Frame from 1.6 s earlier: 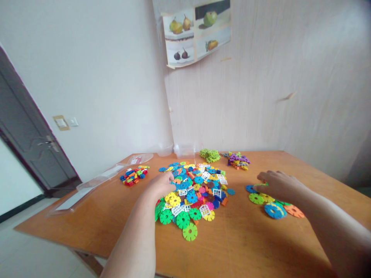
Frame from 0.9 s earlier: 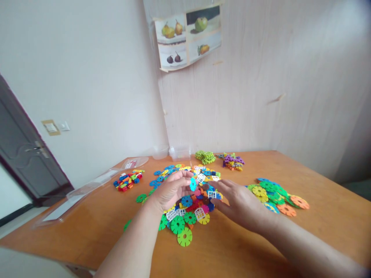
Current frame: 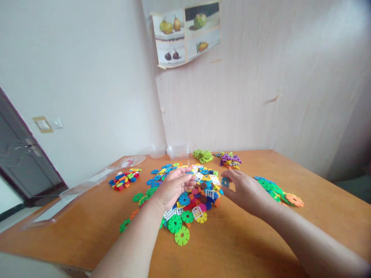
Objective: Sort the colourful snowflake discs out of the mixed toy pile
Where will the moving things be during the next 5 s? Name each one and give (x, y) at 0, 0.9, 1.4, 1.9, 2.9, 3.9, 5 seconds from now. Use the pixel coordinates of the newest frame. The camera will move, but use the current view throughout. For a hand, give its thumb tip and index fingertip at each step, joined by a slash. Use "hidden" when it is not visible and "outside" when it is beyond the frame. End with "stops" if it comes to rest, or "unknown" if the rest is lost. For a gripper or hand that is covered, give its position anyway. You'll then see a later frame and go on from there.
blue snowflake disc: (225, 182) (254, 185) hidden hidden hidden hidden hidden
blue snowflake disc: hidden hidden (180, 185) (179, 185) (215, 198) (254, 181) hidden
left hand: (192, 176)/(191, 171) (180, 190)/(179, 183) (177, 192)/(179, 185) (174, 181)/(175, 185) (213, 195)/(210, 187) (183, 183)/(181, 179) (175, 180)/(177, 182)
right hand: (225, 186)/(222, 179) (255, 187)/(255, 186) (252, 183)/(249, 177) (240, 184)/(240, 177) (217, 204)/(211, 196) (252, 184)/(253, 181) (243, 179)/(245, 173)

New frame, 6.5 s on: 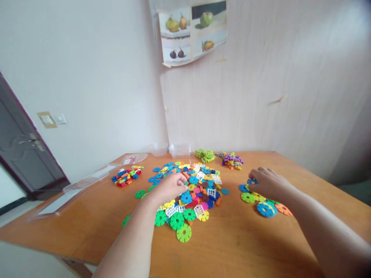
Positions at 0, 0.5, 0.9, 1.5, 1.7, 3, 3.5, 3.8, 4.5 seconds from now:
blue snowflake disc: (186, 198) (186, 194) (187, 195) (193, 195) (201, 196) (257, 181) (258, 181) stops
left hand: (188, 188)/(187, 185) (192, 202)/(190, 190) (189, 203)/(190, 192) (193, 192)/(194, 189) (198, 192)/(199, 187) (181, 179)/(179, 177) (186, 188)/(185, 185) (185, 185)/(184, 187) (200, 182)/(200, 179)
right hand: (250, 184)/(251, 180) (259, 184)/(261, 181) (259, 184)/(261, 181) (245, 176)/(247, 173) (226, 186)/(223, 180) (255, 185)/(255, 183) (258, 186)/(259, 184) (253, 180)/(258, 179) (212, 200)/(208, 183)

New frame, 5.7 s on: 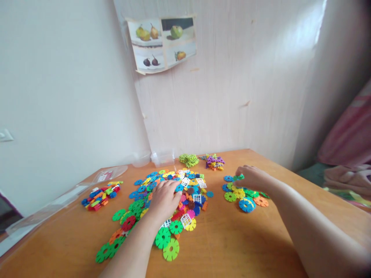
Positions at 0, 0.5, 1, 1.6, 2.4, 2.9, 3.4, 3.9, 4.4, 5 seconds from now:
blue snowflake disc: hidden hidden (177, 191) (178, 188) (211, 189) (236, 179) (240, 179) (239, 177) hidden hidden
left hand: (179, 192)/(182, 185) (179, 194)/(182, 191) (177, 194)/(180, 191) (176, 185)/(178, 187) (184, 187)/(182, 184) (175, 194)/(179, 189) (175, 195)/(177, 194) (174, 197)/(176, 196) (174, 197)/(176, 192) (176, 187)/(178, 187)
right hand: (236, 182)/(237, 177) (242, 185)/(242, 180) (246, 182)/(249, 182) (225, 177)/(224, 169) (211, 193)/(209, 187) (236, 184)/(235, 179) (244, 186)/(241, 181) (239, 179)/(240, 175) (227, 184)/(229, 179) (220, 184)/(219, 177)

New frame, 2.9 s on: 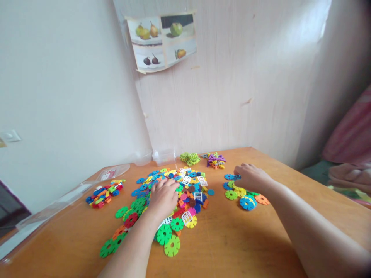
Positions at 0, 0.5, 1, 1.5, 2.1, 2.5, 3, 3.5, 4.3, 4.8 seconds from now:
green snowflake disc: (179, 188) (179, 188) (179, 188) (177, 190) (178, 183) (196, 196) (200, 201) (214, 189) (233, 184) (235, 184)
left hand: (176, 192)/(181, 187) (176, 193)/(179, 192) (175, 195)/(177, 194) (175, 195)/(178, 190) (177, 185)/(179, 185) (196, 195)/(194, 185) (204, 200)/(199, 189) (184, 185)/(183, 180) (165, 177)/(164, 179) (160, 178)/(159, 179)
right hand: (237, 182)/(236, 177) (245, 184)/(242, 179) (240, 177)/(241, 174) (228, 182)/(230, 177) (221, 182)/(220, 176) (201, 204)/(194, 191) (202, 208)/(196, 198) (214, 193)/(215, 189) (234, 186)/(233, 182) (238, 188)/(238, 182)

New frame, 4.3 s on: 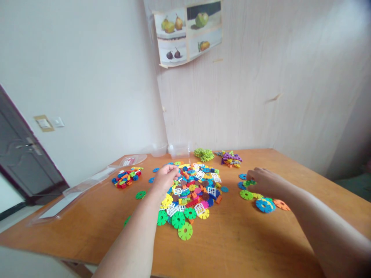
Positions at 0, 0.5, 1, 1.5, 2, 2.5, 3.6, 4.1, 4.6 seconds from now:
small red toy piece: hidden hidden hidden hidden hidden (197, 192) (205, 191) (205, 186) (190, 172)
left hand: (180, 168)/(178, 171) (175, 168)/(174, 170) (174, 167)/(172, 170) (172, 170)/(172, 173) (175, 172)/(175, 174) (191, 198)/(193, 200) (203, 194)/(204, 193) (201, 191)/(203, 187) (186, 174)/(188, 173)
right hand: (250, 186)/(249, 182) (253, 189)/(253, 183) (252, 184)/(252, 179) (242, 183)/(241, 181) (210, 200)/(208, 199) (204, 207)/(200, 204) (209, 194)/(206, 193) (212, 188)/(211, 193) (206, 197)/(208, 203)

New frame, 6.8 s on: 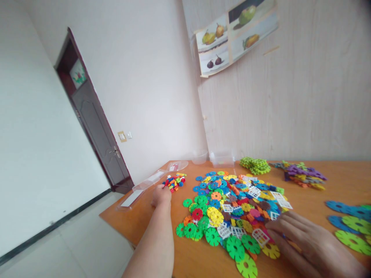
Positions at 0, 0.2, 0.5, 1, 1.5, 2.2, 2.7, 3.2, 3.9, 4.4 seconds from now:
right hand: (276, 240)/(266, 235) (275, 239)/(266, 234) (273, 236)/(268, 235) (274, 229)/(267, 226) (283, 214)/(273, 205) (269, 222)/(263, 214) (256, 254)/(242, 228) (196, 241)/(197, 221) (231, 202)/(231, 200) (251, 193)/(251, 199)

